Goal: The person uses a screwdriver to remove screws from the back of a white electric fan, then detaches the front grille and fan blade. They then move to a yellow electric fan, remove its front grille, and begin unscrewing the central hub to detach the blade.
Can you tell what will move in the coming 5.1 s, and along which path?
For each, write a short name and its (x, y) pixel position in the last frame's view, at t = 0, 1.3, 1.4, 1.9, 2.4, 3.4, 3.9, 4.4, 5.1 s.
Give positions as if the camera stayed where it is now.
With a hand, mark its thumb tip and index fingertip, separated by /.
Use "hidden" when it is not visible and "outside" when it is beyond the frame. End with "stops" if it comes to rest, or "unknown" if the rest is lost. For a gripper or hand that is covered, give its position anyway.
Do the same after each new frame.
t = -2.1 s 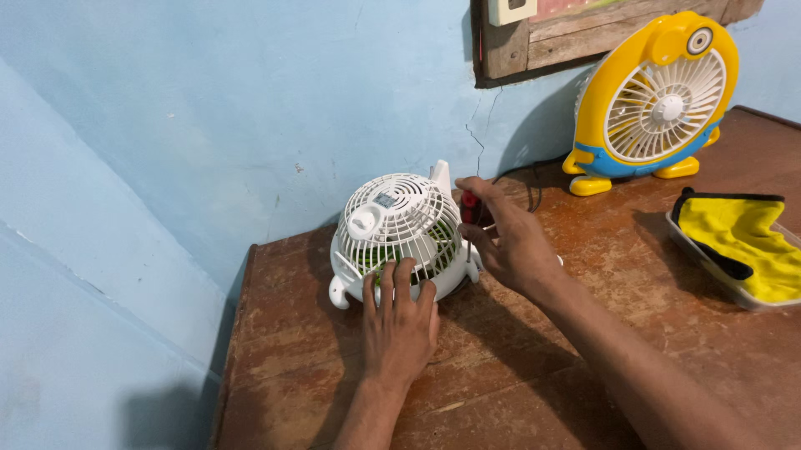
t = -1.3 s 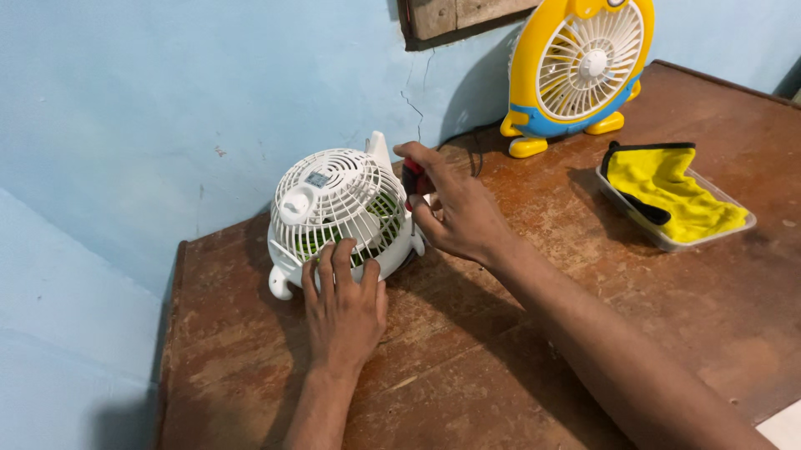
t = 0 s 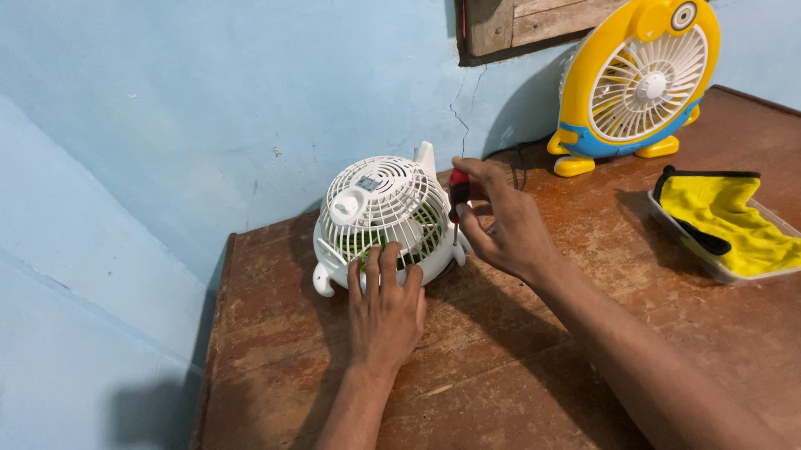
red and black screwdriver: (458, 199) (457, 196) (458, 196) (456, 200) (457, 199) (518, 254) (511, 261) (509, 256) (464, 216)
left hand: (422, 290)/(412, 273) (422, 295)/(427, 265) (421, 296)/(428, 264) (417, 295)/(428, 265) (419, 294)/(428, 265) (418, 287)/(407, 262) (397, 297)/(388, 255) (424, 296)/(421, 261) (416, 296)/(417, 267)
right hand: (463, 207)/(460, 159) (454, 214)/(464, 163) (456, 211)/(466, 160) (454, 222)/(457, 160) (449, 221)/(460, 160) (532, 283)/(539, 278) (517, 280)/(532, 275) (517, 276)/(527, 276) (444, 234)/(443, 230)

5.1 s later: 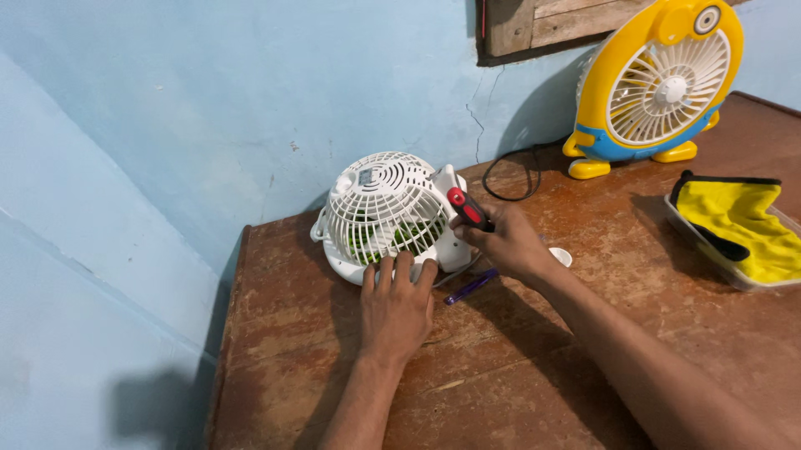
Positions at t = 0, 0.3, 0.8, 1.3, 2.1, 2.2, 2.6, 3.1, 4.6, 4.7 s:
red and black screwdriver: (477, 215) (474, 223) (468, 234) (467, 237) (479, 191) (475, 195) (448, 208) (450, 208) (448, 196) (446, 193)
right hand: (457, 233)/(456, 229) (464, 245)/(460, 236) (468, 248)/(473, 250) (467, 252)/(465, 246) (466, 202)/(466, 188) (461, 208)/(461, 189) (440, 228)/(446, 166) (439, 219)/(443, 169) (434, 208)/(434, 156) (434, 206)/(438, 164)

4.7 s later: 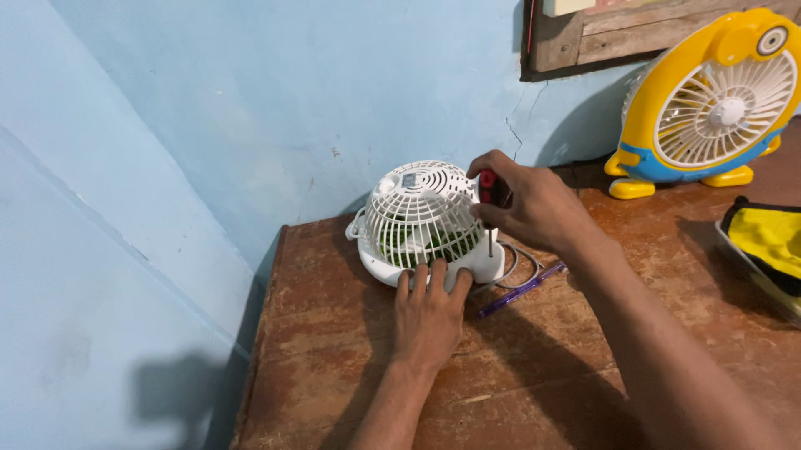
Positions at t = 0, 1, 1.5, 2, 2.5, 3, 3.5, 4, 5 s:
red and black screwdriver: (488, 201) (490, 208) (495, 211) (490, 212) (492, 211) (486, 211) (494, 212) (478, 214) (547, 236)
left hand: (452, 300)/(461, 274) (450, 307)/(458, 275) (452, 305)/(458, 275) (449, 304)/(458, 276) (451, 304)/(459, 275) (458, 302)/(459, 275) (452, 300)/(454, 271) (444, 302)/(446, 275) (448, 296)/(436, 265)
right hand: (476, 214)/(481, 173) (473, 192)/(504, 188) (486, 196)/(490, 182) (476, 208)/(504, 189) (478, 201)/(479, 187) (466, 205)/(457, 175) (476, 208)/(504, 194) (438, 210)/(470, 177) (547, 251)/(551, 243)

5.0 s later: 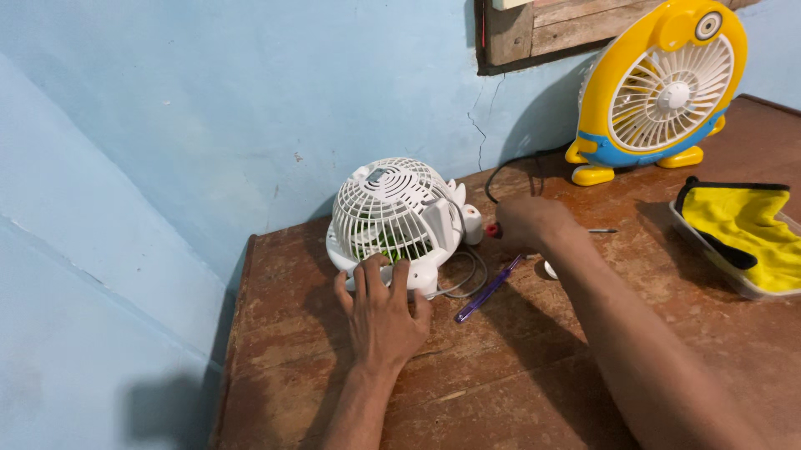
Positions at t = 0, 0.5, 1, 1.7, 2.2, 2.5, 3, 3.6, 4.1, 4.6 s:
white electric fan: (396, 224) (393, 222) (390, 225) (381, 229) (374, 233) stops
red and black screwdriver: (511, 230) (504, 226) (478, 206) (479, 215) (462, 194) (457, 193) (442, 204) stops
left hand: (417, 296)/(402, 266) (423, 291)/(403, 264) (431, 295)/(403, 265) (408, 301)/(386, 270) (392, 301)/(360, 277) (392, 303)/(361, 275) (389, 301)/(363, 276) stops
right hand: (511, 245)/(515, 237) (501, 244)/(513, 241) (464, 215)/(479, 209) (465, 233)/(481, 234) (433, 171)/(452, 192) (425, 179)/(449, 188) (417, 199)/(427, 168) (432, 187)/(436, 168) (439, 171)/(422, 155) (437, 179)/(439, 168)

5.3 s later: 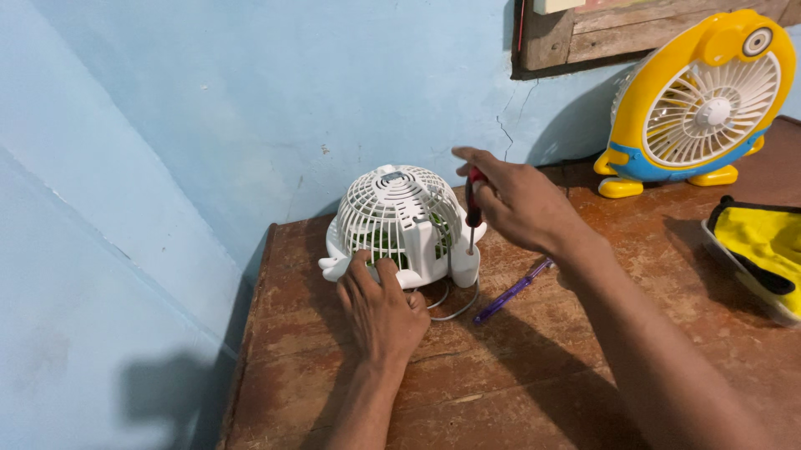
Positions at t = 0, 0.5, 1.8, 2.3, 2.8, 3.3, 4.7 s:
red and black screwdriver: (474, 206) (488, 203) (474, 206) (468, 205) (463, 213) (457, 228) (609, 251)
left hand: (408, 296)/(387, 267) (410, 296)/(387, 266) (430, 295)/(437, 241) (430, 290)/(430, 251) (430, 276)/(427, 252) (406, 281)/(408, 255) (459, 298)/(405, 239)
right hand: (476, 181)/(457, 148) (476, 185)/(503, 171) (475, 185)/(463, 160) (460, 193)/(457, 163) (449, 209)/(459, 190) (437, 230)/(469, 203) (580, 258)/(598, 258)

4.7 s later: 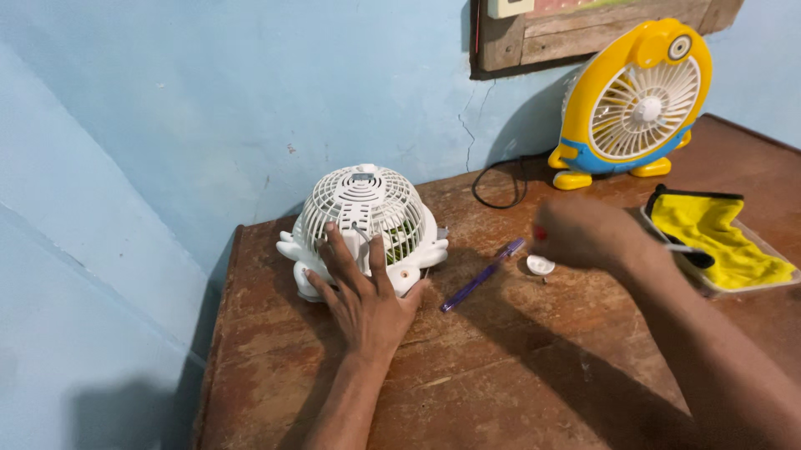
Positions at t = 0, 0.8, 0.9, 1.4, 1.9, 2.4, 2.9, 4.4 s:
red and black screwdriver: (563, 238) (557, 264) (541, 256) (431, 236) (430, 232) (427, 206) (423, 208) (423, 215)
left hand: (428, 290)/(372, 235) (404, 282)/(348, 230) (399, 280)/(349, 230) stops
right hand: (538, 245)/(554, 245) (540, 271)/(561, 271) (523, 267)/(545, 274) (418, 253)/(431, 260) (417, 250)/(430, 257) (409, 181)/(412, 180) (404, 184)/(411, 184) (407, 186)/(425, 178)

